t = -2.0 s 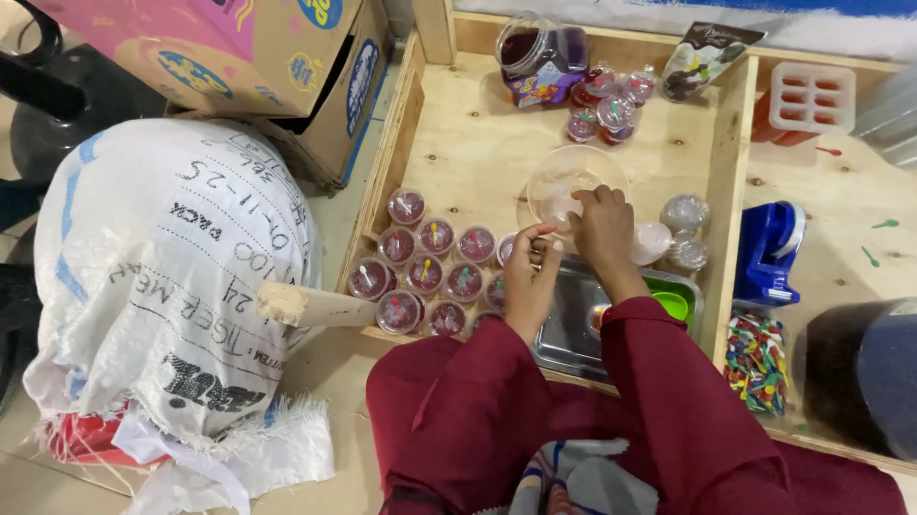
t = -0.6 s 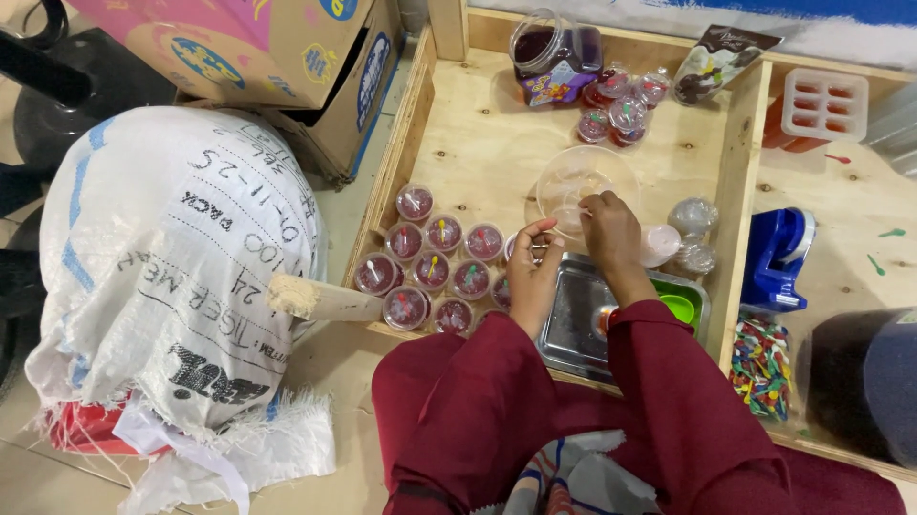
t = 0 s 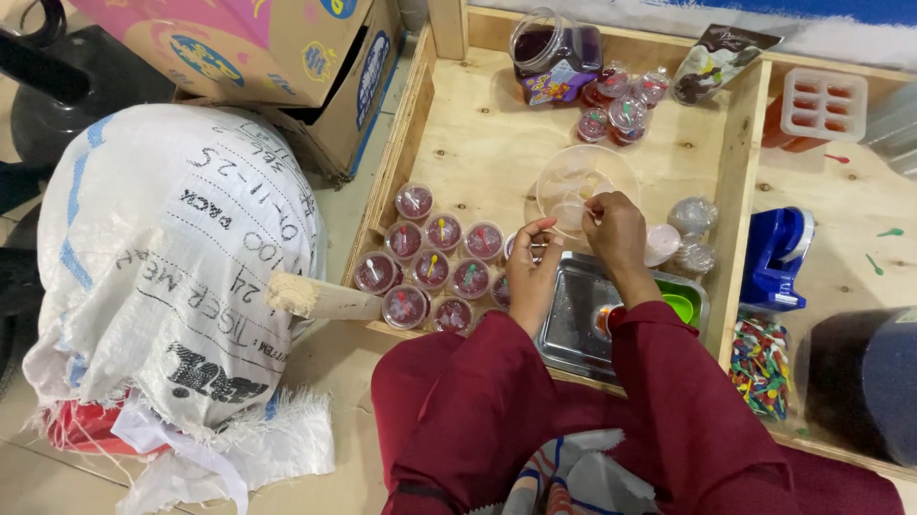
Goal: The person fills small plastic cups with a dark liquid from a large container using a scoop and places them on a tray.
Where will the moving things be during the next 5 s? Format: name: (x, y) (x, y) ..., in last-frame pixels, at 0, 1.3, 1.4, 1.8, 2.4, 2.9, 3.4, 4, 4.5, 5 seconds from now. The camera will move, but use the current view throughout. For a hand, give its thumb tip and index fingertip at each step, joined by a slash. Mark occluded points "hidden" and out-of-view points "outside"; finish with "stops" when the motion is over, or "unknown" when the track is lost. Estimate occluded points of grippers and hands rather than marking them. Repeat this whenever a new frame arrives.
small plastic cup of red liquid: (606, 320) (606, 320) (606, 320) (606, 320) (606, 320) (623, 324) stops
clear round cup lid: (570, 217) (587, 228) (594, 239) (618, 291) (626, 321) stops
left hand: (558, 240)/(550, 219) (566, 243)/(548, 218) (579, 249)/(558, 223) (607, 290)/(607, 287) (612, 325)/(604, 301) (611, 321)/(608, 306) (614, 326)/(622, 301) (626, 344)/(621, 296) stops
right hand: (587, 215)/(589, 208) (606, 223)/(616, 214) (615, 240)/(624, 228) (636, 302)/(646, 290) (649, 328)/(653, 314) (644, 321)/(644, 308) (640, 319)/(636, 298) (638, 322)/(633, 307) (628, 325)/(630, 315) (627, 295)/(625, 296)

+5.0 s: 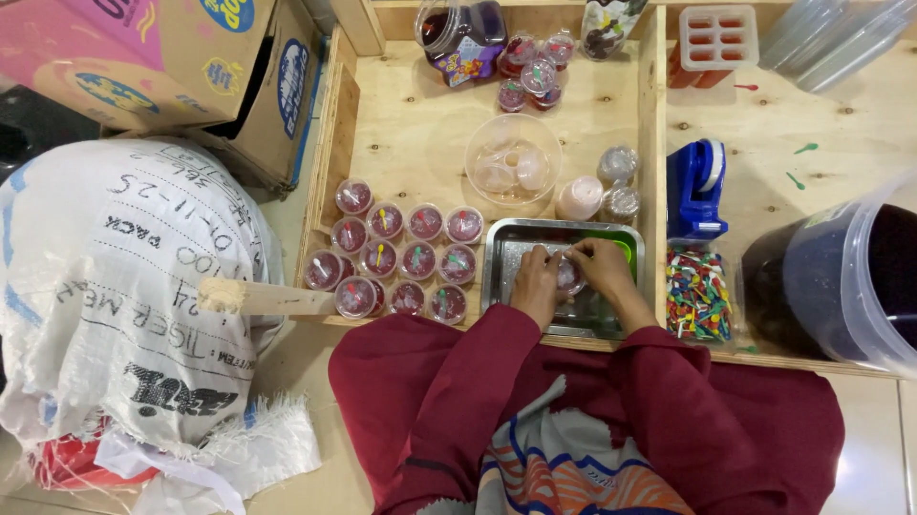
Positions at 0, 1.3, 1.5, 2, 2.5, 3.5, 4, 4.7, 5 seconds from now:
left hand: (574, 303)/(561, 257) (565, 291)/(561, 256) (564, 282)/(566, 254) (553, 295)/(547, 256) (551, 280)/(550, 261) (550, 283)/(553, 260) (556, 278)/(554, 265) (552, 271)/(556, 257) (561, 296)/(554, 262)
right hand: (569, 252)/(569, 253) (576, 270)/(574, 263) (569, 286)/(568, 270) (568, 293)/(562, 252) (571, 300)/(562, 261) (566, 304)/(578, 248) (569, 307)/(559, 262) (556, 305)/(579, 274) (578, 316)/(573, 258)

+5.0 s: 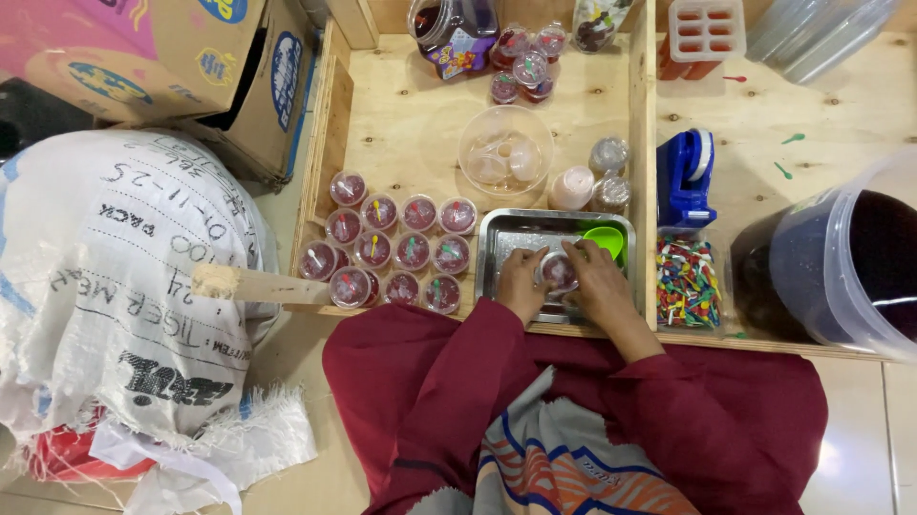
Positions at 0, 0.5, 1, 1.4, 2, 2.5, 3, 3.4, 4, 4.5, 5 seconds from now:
left hand: (553, 283)/(546, 249) (559, 286)/(552, 253) (552, 270)/(558, 251) (547, 272)/(556, 258) (547, 272)/(558, 256) (554, 295)/(549, 247) (552, 286)/(554, 254) (552, 288)/(558, 251) (619, 289)/(626, 255) (666, 291)/(679, 273) (673, 299)/(682, 269)
right hand: (570, 302)/(565, 245) (576, 291)/(565, 256) (572, 279)/(570, 261) (564, 293)/(562, 251) (554, 296)/(565, 254) (568, 298)/(569, 246) (572, 294)/(565, 257) (571, 285)/(569, 254) (688, 280)/(693, 271) (687, 299)/(689, 289) (682, 296)/(687, 293)

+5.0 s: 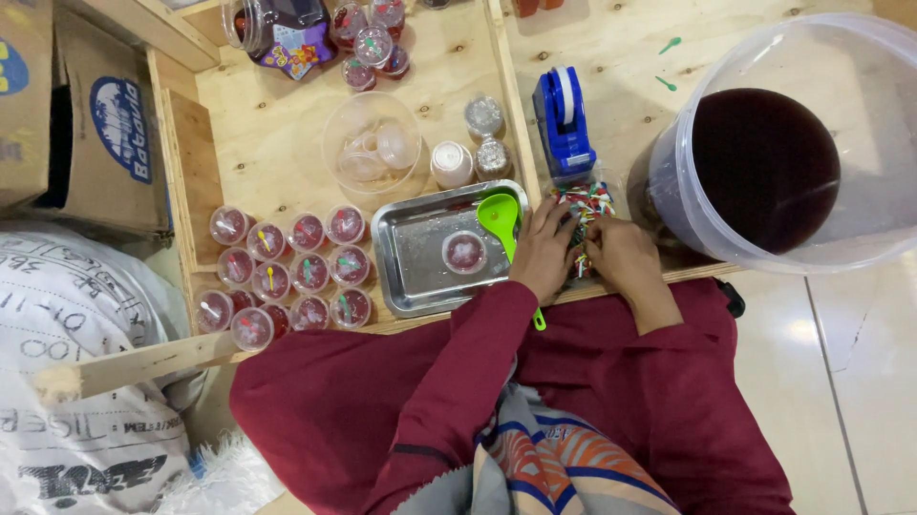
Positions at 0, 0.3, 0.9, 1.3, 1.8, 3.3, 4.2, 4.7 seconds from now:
tiny green plastic spoon: hidden (567, 230) (454, 251) (452, 249) hidden (453, 252) stops
left hand: (577, 251)/(577, 219) (562, 231)/(565, 221) (452, 254)/(444, 236) (440, 261)/(439, 248) (452, 263)/(452, 252) (556, 201)/(556, 164) (550, 189)/(565, 163) (547, 191)/(566, 167)
right hand: (586, 245)/(593, 240) (569, 242)/(572, 230) (476, 251)/(479, 249) (475, 246)/(484, 249) (474, 248)/(484, 249) (568, 153)/(579, 148) (572, 171)/(569, 175) (566, 182)/(565, 185)

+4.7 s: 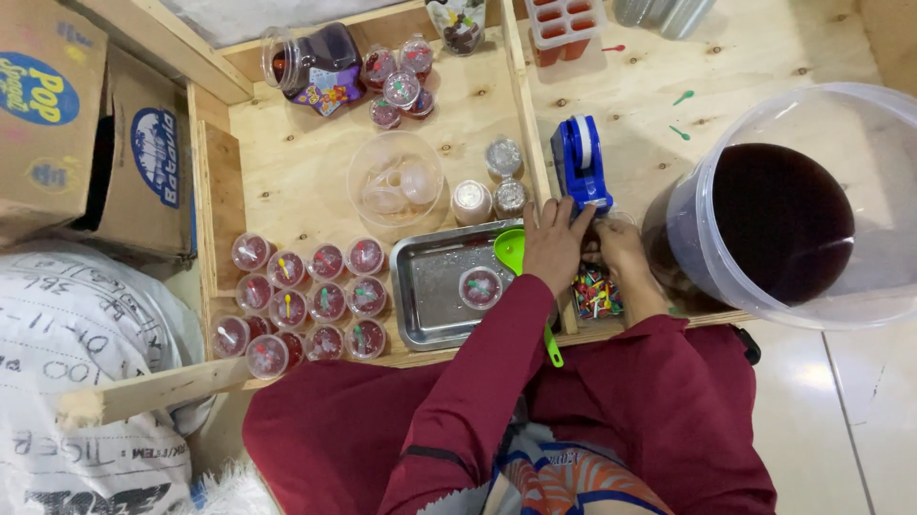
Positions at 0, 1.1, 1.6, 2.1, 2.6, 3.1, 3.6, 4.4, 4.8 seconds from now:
strip of clear tape: (599, 217) (497, 273) (476, 282) (489, 279) (486, 281) hidden hidden hidden hidden
left hand: (573, 229)/(593, 207) (490, 273)/(486, 266) (462, 291)/(449, 278) (489, 289)/(474, 271) (490, 290)/(475, 275) (489, 293)/(474, 276) (482, 290)/(475, 272) (479, 286)/(464, 262) (491, 306)/(468, 271)
right hand: (588, 219)/(586, 222) (505, 274)/(507, 266) (496, 281)/(501, 278) (498, 277)/(505, 274) (498, 278)/(504, 273) (494, 283)/(500, 265) (502, 268)/(500, 261) (492, 276)/(493, 268) (506, 298)/(480, 261)

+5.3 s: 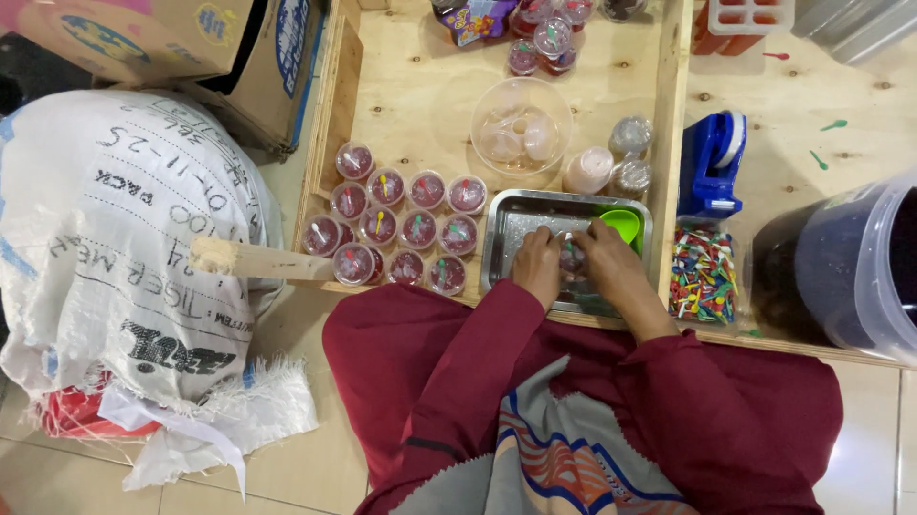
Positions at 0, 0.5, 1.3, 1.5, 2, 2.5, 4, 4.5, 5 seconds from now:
small plastic cup of red liquid: (570, 255) (578, 251) (574, 255) (573, 253) (574, 256) (480, 214) (318, 194) (310, 193) (318, 199)
clear round cup lid: (570, 252) (578, 248) (574, 253) (573, 250) (573, 253) (477, 212) (317, 191) (309, 190) (316, 196)
tiny green plastic spoon: (569, 252) (578, 250) (578, 251) (578, 251) (578, 252) (482, 210) (320, 190) (315, 186) (318, 197)
left hand: (569, 275)/(562, 238) (567, 259)/(579, 229) (561, 258)/(565, 237) (565, 265)/(568, 236) (568, 273)/(562, 238) (460, 230)/(453, 193) (328, 222)/(294, 182) (332, 221)/(299, 176) (436, 224)/(429, 185)
right hand: (582, 275)/(576, 240) (576, 272)/(594, 237) (583, 268)/(574, 233) (584, 275)/(576, 231) (585, 251)/(585, 242) (495, 202)/(502, 195) (329, 194)/(332, 183) (343, 194)/(345, 183) (477, 249)/(475, 235)

